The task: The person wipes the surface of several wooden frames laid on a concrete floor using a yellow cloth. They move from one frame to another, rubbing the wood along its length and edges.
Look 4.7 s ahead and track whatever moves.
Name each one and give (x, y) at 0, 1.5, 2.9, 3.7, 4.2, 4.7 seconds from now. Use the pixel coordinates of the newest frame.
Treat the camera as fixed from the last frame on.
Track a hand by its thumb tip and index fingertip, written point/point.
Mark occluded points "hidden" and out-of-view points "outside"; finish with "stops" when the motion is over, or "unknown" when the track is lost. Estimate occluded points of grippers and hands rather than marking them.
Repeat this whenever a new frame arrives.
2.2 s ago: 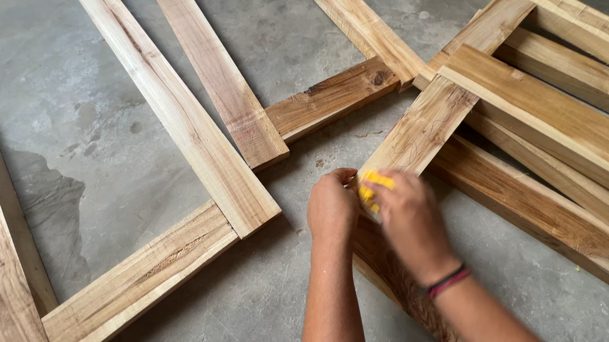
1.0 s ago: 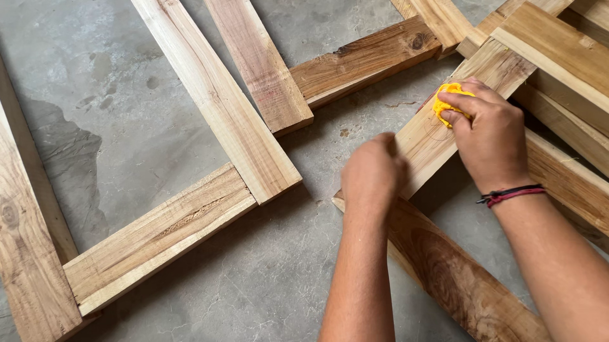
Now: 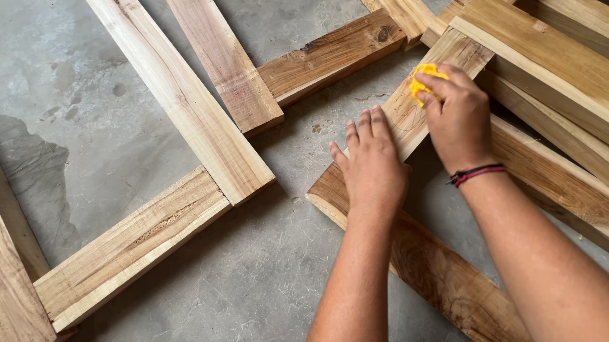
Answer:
yellow cloth: (427, 82) (402, 127) (448, 73) (606, 75) outside outside
left hand: (404, 166)/(371, 105) (361, 101)/(370, 125) (455, 132)/(429, 83) (568, 121)/(583, 62) outside outside
right hand: (422, 93)/(420, 76) (405, 136)/(393, 120) (446, 89)/(441, 66) (593, 88)/(607, 62) outside outside

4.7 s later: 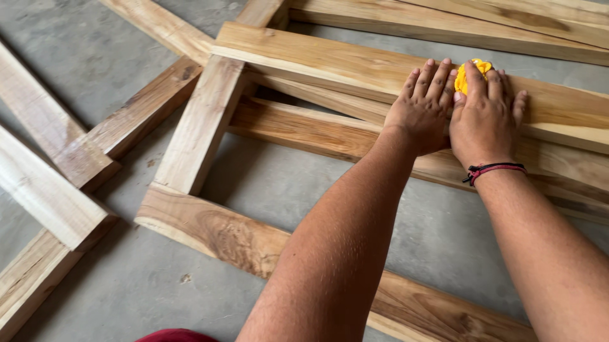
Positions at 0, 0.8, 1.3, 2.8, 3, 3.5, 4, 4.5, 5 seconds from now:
yellow cloth: (471, 75) (493, 90) outside outside outside outside outside outside outside
left hand: (460, 113)/(453, 68) (483, 139)/(467, 83) (598, 151)/(592, 94) outside outside outside outside outside outside
right hand: (456, 96)/(471, 65) (493, 109)/(497, 80) (600, 129)/(608, 105) outside outside outside outside outside outside

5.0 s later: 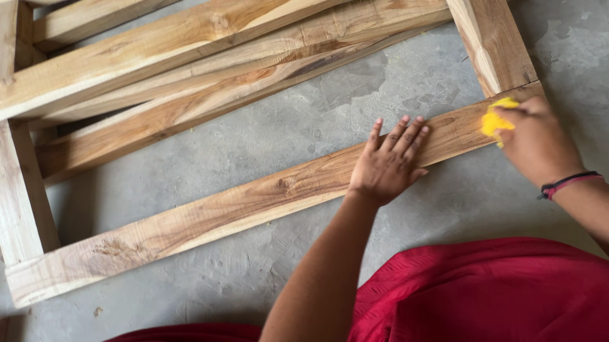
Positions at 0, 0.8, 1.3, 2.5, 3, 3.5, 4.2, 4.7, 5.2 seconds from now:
yellow cloth: (499, 118) (284, 164) (297, 89) (285, 158) (270, 85) (344, 70) (371, 142) (313, 198) (337, 322)
rectangular wooden frame: (281, 100) (281, 100) (281, 100) (241, 89) (185, 31) (160, 73) (177, 204) (145, 235) (206, 264)
left hand: (429, 172)/(426, 127) (297, 210)/(272, 164) (217, 83)/(182, 29) outside outside outside (231, 239)/(158, 168) (205, 282)/(50, 217) outside/(168, 335)
right hand: (500, 133)/(496, 113) (293, 175)/(277, 161) (288, 65)/(289, 68) (303, 193)/(276, 151) (283, 121)/(260, 77) (348, 64)/(340, 44) (326, 179)/(372, 129) (299, 188)/(283, 170) (323, 305)/(314, 300)

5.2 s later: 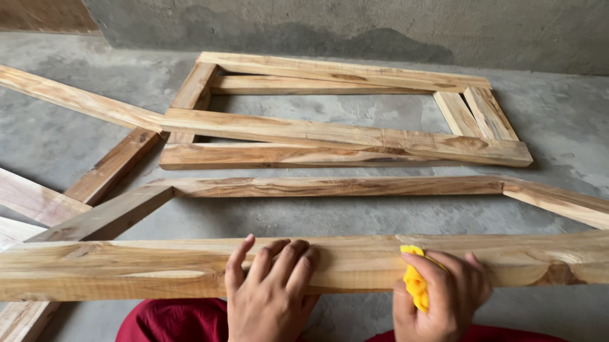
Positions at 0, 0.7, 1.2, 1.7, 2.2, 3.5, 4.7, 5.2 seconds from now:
yellow cloth: (415, 277) (345, 289) (399, 281) (397, 279) (384, 280) (370, 182) (336, 182) (303, 177)
rectangular wooden frame: (338, 226) (334, 244) stops
left hand: (313, 282)/(311, 250) (299, 318)/(309, 287) (310, 323)/(313, 285) (336, 259)/(321, 236) (322, 230)/(308, 225) (322, 195)/(319, 178) (334, 194)/(320, 168) (292, 177)/(300, 165)
right hand: (404, 271)/(409, 256) (339, 300)/(331, 268) (391, 294)/(383, 263) (379, 284)/(384, 285) (380, 289)/(393, 296) (375, 182)/(372, 177) (348, 187)/(335, 179) (359, 209)/(359, 169)

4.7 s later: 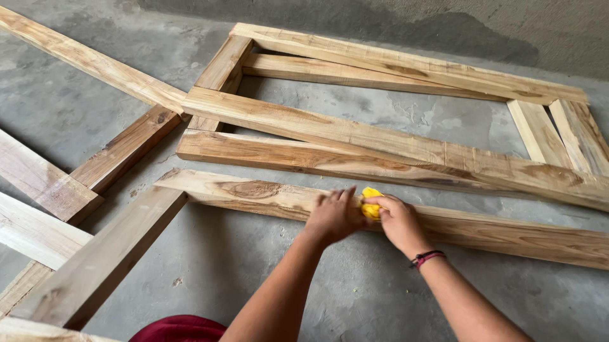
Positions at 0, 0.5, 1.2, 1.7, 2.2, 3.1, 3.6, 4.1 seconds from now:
yellow cloth: (371, 203) (335, 196) (334, 200) (322, 194) (340, 194) (333, 202) (406, 203) (313, 186)
left hand: (370, 221)/(354, 184) (320, 194)/(332, 180) (318, 198)/(331, 185) (315, 196)/(318, 187) (330, 196)/(339, 180) (325, 190)/(327, 184) (311, 191)/(299, 176) (300, 189)/(299, 176)
right hand: (386, 211)/(371, 200) (397, 242)/(402, 191) (409, 250)/(408, 198) (403, 247)/(406, 198) (361, 224)/(372, 176) (337, 213)/(338, 212) (403, 216)/(407, 204) (314, 204)/(312, 191)

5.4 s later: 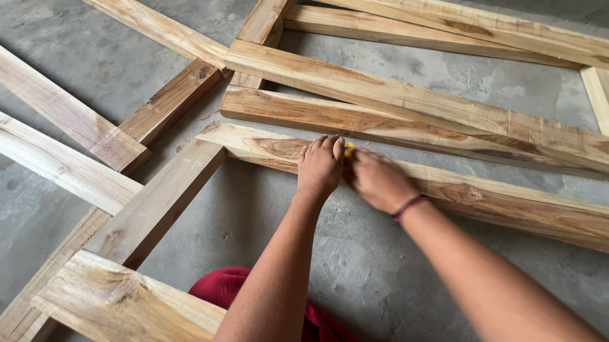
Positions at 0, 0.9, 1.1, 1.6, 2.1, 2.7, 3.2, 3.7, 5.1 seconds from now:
yellow cloth: (348, 150) (402, 158) (372, 161) (367, 159) (334, 147) (306, 135) (199, 130) (262, 130) (345, 150)
left hand: (339, 139)/(334, 135) (381, 170)/(393, 147) (377, 176)/(369, 153) (349, 167)/(349, 160) (327, 162)/(334, 146) (298, 146)/(296, 141) (188, 133)/(191, 134) (280, 136)/(286, 134) (344, 129)/(352, 134)
right hand: (353, 170)/(359, 170) (439, 174)/(438, 155) (421, 200)/(430, 173) (417, 213)/(428, 174) (404, 200)/(430, 167) (329, 186)/(329, 150) (332, 178)/(326, 146) (334, 174)/(327, 143) (337, 164)/(346, 129)

